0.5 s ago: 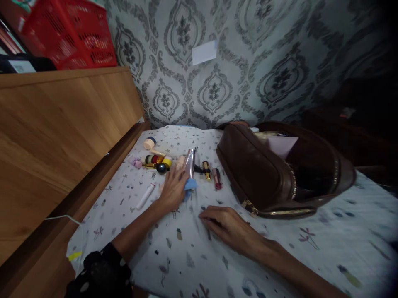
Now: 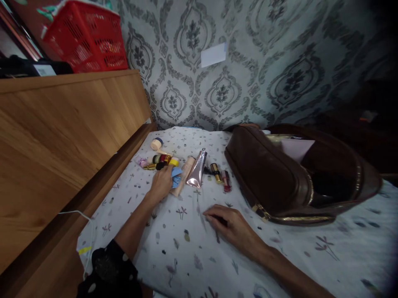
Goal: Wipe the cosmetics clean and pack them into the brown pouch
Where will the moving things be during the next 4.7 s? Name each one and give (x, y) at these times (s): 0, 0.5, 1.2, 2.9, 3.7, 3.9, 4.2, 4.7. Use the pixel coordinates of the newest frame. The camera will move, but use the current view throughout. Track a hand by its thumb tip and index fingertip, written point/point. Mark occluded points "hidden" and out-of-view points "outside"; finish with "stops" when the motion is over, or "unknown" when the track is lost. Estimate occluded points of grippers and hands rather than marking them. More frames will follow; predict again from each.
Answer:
blue cleaning cloth: (176, 177) (171, 181) (171, 179) (138, 167) (140, 171) (140, 172) (146, 174) (170, 179)
white tube with pink cap: (142, 162) (142, 162) (142, 162) (140, 157) (141, 161) (146, 159) (151, 162) (179, 168)
left hand: (167, 177)/(173, 170) (162, 179)/(169, 175) (164, 177)/(170, 172) (142, 163)/(138, 161) (145, 164)/(140, 165) (147, 169)/(141, 165) (152, 174)/(147, 169) (172, 180)/(171, 173)

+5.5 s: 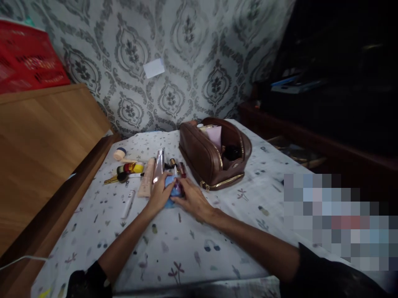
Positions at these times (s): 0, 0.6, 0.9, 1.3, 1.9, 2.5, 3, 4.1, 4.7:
blue cleaning cloth: (171, 189) (166, 191) (166, 187) (170, 190) (157, 190) (156, 197) (164, 203) (164, 195) (168, 199)
white tube with pink cap: (175, 185) (178, 181) (175, 185) (178, 194) (171, 186) (172, 197) (172, 201) (169, 210) (175, 209)
left hand: (174, 178)/(174, 176) (162, 172)/(165, 177) (163, 177)/(164, 173) (172, 180)/(176, 178) (160, 174)/(162, 175) (168, 183)/(165, 188) (174, 183)/(172, 188) (164, 177)/(173, 178) (172, 182)/(180, 186)
right hand: (173, 197)/(172, 180) (173, 198)/(173, 187) (177, 196)/(178, 189) (177, 197)/(177, 189) (176, 183)/(179, 182) (178, 179)/(175, 177) (174, 190)/(172, 185) (173, 195)/(175, 185) (174, 192)/(179, 180)

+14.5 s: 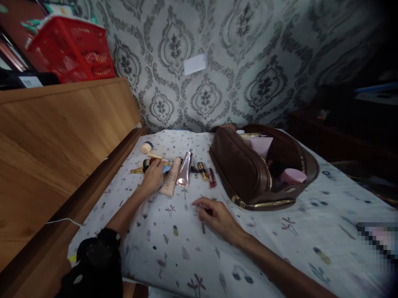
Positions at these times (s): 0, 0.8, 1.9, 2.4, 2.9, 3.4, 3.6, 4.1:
blue cleaning cloth: (166, 170) (170, 163) (192, 214) (189, 211) (205, 218) (197, 219) (198, 216) (200, 225)
small jar with yellow lid: hidden hidden (201, 203) (202, 199) (208, 192) (210, 192) (208, 195) (210, 203)
left hand: (160, 171)/(166, 163) (164, 166)/(169, 157) (204, 182)/(196, 189) (196, 175)/(196, 181) (209, 195)/(206, 180) (202, 185)/(202, 188) (198, 182)/(198, 182) (210, 195)/(214, 188)
right hand: (198, 208)/(192, 208) (200, 208)/(193, 209) (197, 213)/(196, 194) (199, 209)/(202, 196) (205, 197)/(206, 184) (205, 200)/(209, 191) (203, 202)/(211, 194) (204, 208)/(202, 199)

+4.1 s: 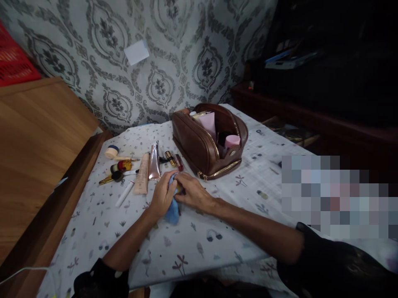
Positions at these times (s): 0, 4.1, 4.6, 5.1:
blue cleaning cloth: (172, 210) (203, 162) (202, 161) (171, 188)
small jar with yellow lid: (178, 187) (202, 139) (202, 139) hidden
left hand: (175, 180)/(179, 173) (196, 160)/(215, 142) (197, 159)/(213, 142) (171, 162)/(179, 149)
right hand: (175, 193)/(171, 186) (221, 135)/(230, 132) unknown

